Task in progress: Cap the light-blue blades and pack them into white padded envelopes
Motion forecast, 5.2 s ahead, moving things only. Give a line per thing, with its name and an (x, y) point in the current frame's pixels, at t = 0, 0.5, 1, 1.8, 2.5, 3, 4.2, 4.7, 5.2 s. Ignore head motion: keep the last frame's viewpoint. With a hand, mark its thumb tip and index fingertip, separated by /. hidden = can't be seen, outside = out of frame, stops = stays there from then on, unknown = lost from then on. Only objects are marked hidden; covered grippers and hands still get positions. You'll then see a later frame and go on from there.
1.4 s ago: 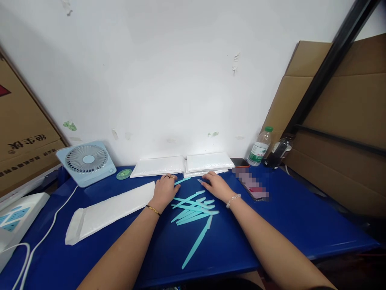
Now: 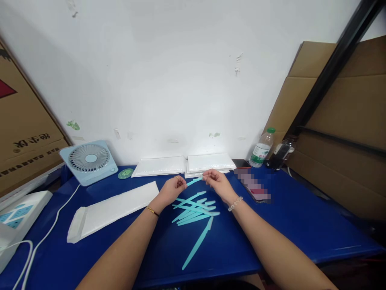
bunch of light-blue blades: (195, 213) (200, 211) (196, 203) (189, 189) (195, 193) (210, 180) (207, 184) hidden hidden
white padded envelope: (113, 211) (113, 211) (113, 211) (113, 211) (113, 211) (140, 218) (184, 212) (179, 210) (172, 209)
left hand: (187, 185)/(185, 187) (201, 234)/(196, 194) (188, 208)/(190, 204) (194, 180)/(194, 182) (196, 175)/(199, 169) (150, 226)/(166, 204) (185, 212)/(180, 189) (186, 200)/(175, 179) (181, 201)/(170, 179)
right hand: (204, 177)/(204, 176) (205, 192)/(202, 187) (205, 207)/(200, 204) (188, 197)/(185, 194) (186, 198)/(190, 202) (202, 181)/(202, 182) (214, 175)/(211, 176) (195, 152)/(187, 159) (199, 151)/(180, 153)

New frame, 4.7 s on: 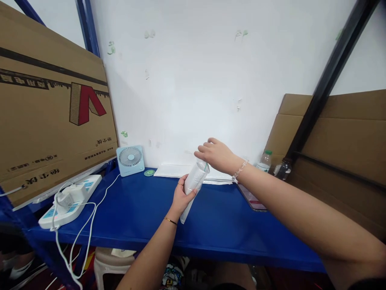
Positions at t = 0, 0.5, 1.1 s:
white padded envelope: (192, 187) (189, 185) (193, 198)
right hand: (205, 154)/(200, 159) (208, 153)/(197, 154) (218, 195)/(215, 199)

